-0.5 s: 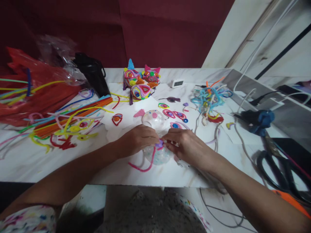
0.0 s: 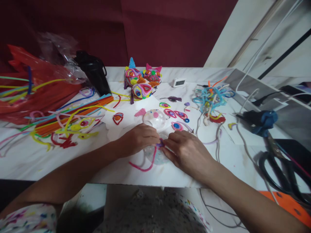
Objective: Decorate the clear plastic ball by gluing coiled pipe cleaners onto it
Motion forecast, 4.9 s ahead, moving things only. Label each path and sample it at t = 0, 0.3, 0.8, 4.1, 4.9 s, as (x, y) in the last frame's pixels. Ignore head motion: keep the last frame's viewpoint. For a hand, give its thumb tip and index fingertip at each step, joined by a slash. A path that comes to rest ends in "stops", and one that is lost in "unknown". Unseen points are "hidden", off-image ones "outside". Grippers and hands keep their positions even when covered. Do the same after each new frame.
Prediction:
pink pipe cleaner: (148, 169) (148, 169) (149, 169) (167, 169) (172, 163)
right hand: (160, 143)/(166, 148) (161, 141)/(166, 150) (163, 142)/(165, 152) (167, 146)/(165, 154) (168, 148)/(165, 155)

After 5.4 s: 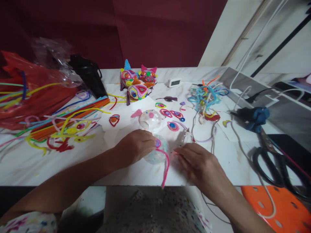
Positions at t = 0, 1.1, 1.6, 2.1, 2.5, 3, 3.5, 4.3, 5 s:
white hot glue gun: (186, 141) (205, 164) (202, 166) (198, 169) (196, 167) (196, 167) (198, 166) (198, 165) (199, 160)
right hand: (178, 153)/(171, 155) (218, 180)/(205, 160) unknown

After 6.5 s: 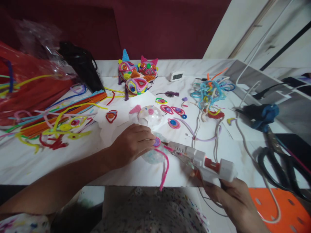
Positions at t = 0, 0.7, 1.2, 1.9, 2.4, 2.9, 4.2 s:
white hot glue gun: (202, 161) (198, 156) (198, 156) (200, 158) (204, 165) (197, 162) (185, 164)
right hand: (200, 181)/(202, 189) (196, 174)/(193, 178) (197, 173)/(193, 177) (198, 175)/(198, 182) (203, 184)/(194, 176) (206, 175)/(199, 154) (175, 161)/(170, 167)

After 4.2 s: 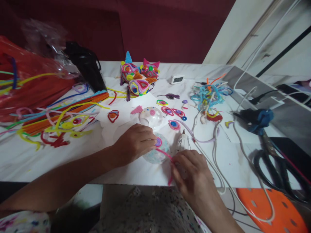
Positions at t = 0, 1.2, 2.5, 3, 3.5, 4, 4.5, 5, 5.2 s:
pink pipe cleaner: (169, 155) (163, 143) (161, 141) (161, 140) (161, 140) (162, 136) (159, 137) (159, 137) (155, 132)
right hand: (176, 161)/(170, 167) (168, 140)/(168, 144) (164, 133)/(164, 140) (162, 132)/(162, 139) (159, 131)/(160, 137) (163, 128)/(156, 136) (159, 129)/(153, 134) (157, 131)/(153, 135) (157, 132)/(147, 129)

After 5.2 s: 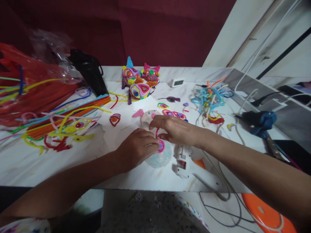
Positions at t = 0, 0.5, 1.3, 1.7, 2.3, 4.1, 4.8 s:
pink pipe cleaner: (157, 136) (156, 136) (157, 137) (157, 138) (159, 150) (155, 140) (155, 141)
left hand: (160, 146)/(159, 150) (158, 145)/(158, 150) (154, 146)/(158, 146) (150, 145)/(157, 146) (152, 146)/(159, 141) (143, 137)/(144, 144) (146, 143)/(152, 143)
right hand: (159, 135)/(149, 133) (158, 136)/(159, 143) (163, 147)/(156, 148) (163, 147)/(155, 147) (164, 146)/(156, 147) (165, 148)/(160, 151) (165, 148)/(161, 151)

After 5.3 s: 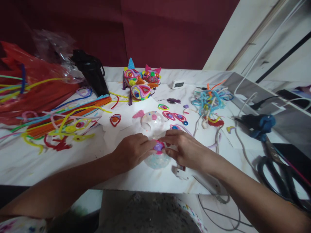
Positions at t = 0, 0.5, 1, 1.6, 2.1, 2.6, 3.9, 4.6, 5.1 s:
white hot glue gun: (186, 173) (186, 173) (186, 173) (186, 173) (194, 167) (202, 146) hidden (183, 127) (178, 125)
right hand: (164, 148)/(160, 152) (163, 149)/(161, 152) (167, 146)/(159, 145) (198, 177)/(188, 160) (207, 182)/(194, 161) (204, 161)/(201, 160) unknown

